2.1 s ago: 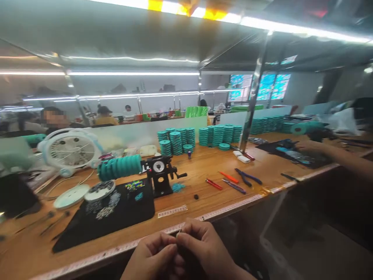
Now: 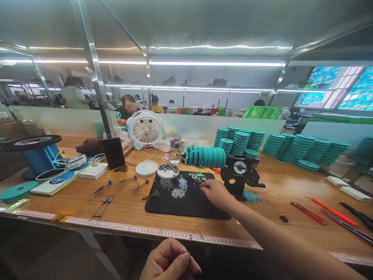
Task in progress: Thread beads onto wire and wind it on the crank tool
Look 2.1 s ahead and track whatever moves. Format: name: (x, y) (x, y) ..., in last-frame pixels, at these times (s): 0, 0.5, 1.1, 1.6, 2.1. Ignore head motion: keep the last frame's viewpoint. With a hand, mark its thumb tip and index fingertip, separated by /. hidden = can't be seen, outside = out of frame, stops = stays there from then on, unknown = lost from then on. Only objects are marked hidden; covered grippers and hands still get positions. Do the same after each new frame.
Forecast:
thin wire with beads: hidden hidden (187, 194) (215, 176) (216, 158)
right hand: (202, 188)/(202, 192) (193, 183)/(196, 183) (207, 176)/(206, 181) (221, 175)/(219, 180) (214, 145)/(212, 147)

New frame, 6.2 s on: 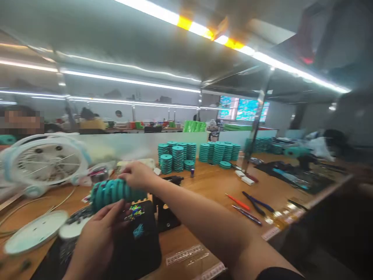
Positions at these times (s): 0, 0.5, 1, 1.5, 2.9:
thin wire with beads: (126, 199) (125, 202) (126, 204) (126, 204) outside
left hand: (124, 201)/(127, 201) (124, 205)/(126, 208) stops
right hand: (118, 177)/(120, 179) (122, 179)/(124, 183) (122, 182)/(119, 186) (133, 183)/(119, 190) outside

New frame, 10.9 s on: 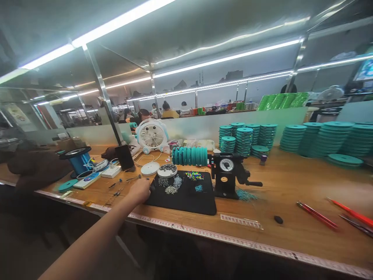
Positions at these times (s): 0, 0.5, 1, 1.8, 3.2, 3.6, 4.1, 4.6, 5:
small dark grey pad: (152, 188) (210, 267) (215, 273) (205, 263) (197, 262) (206, 270) (195, 259) (195, 259) (203, 273)
thin wire with beads: hidden (225, 269) (226, 277) (220, 279) outside (217, 275) (211, 275) (212, 275) (217, 279)
left hand: (151, 190)/(153, 192) (226, 279)/outside outside (219, 273)/outside (213, 265)/(210, 274) (223, 278)/outside (210, 265)/(206, 276) (211, 265)/(206, 275) outside

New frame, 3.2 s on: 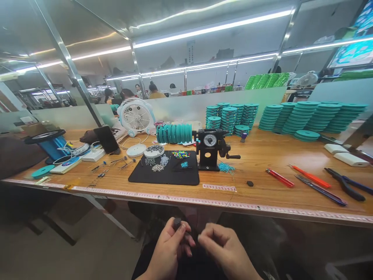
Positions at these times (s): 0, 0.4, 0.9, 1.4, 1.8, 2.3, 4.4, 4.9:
small dark grey pad: (177, 223) (184, 228) (175, 221) (175, 221) (182, 230) (169, 217) hidden (175, 218)
thin wire with beads: (193, 233) (191, 229) (186, 229) (187, 229) (191, 232) (187, 235) hidden (192, 221)
left hand: (188, 222)/(186, 229) (195, 230)/(192, 241) (185, 222)/(182, 231) (186, 222)/(182, 230) (193, 231)/(190, 241) (175, 215)/(174, 220) (148, 166)/(144, 164) (186, 217)/(184, 222)
right hand: (197, 239)/(203, 254) (190, 225)/(195, 238) (201, 248)/(197, 248) (199, 240)/(199, 241) (191, 238)/(187, 234) (199, 240)/(206, 254) unknown

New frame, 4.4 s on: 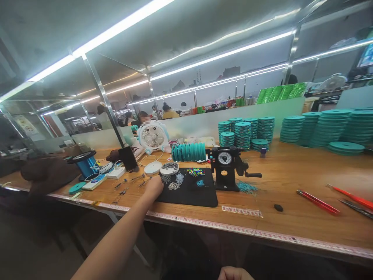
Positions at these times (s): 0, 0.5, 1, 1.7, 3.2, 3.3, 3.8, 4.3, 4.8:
small dark grey pad: hidden (196, 241) (197, 244) (198, 249) (197, 258) (195, 256) (196, 252) (205, 257) (206, 255)
thin wire with beads: hidden (214, 247) (220, 254) (217, 258) (215, 256) (216, 255) (216, 260) (215, 258) (214, 269)
left hand: (165, 182)/(162, 180) (207, 241)/(206, 246) (218, 258)/(222, 265) (216, 255)/(215, 271) (218, 257)/(215, 265) (216, 255)/(214, 261) (215, 255)/(213, 261) (215, 266)/(210, 270) (214, 259)/(209, 266)

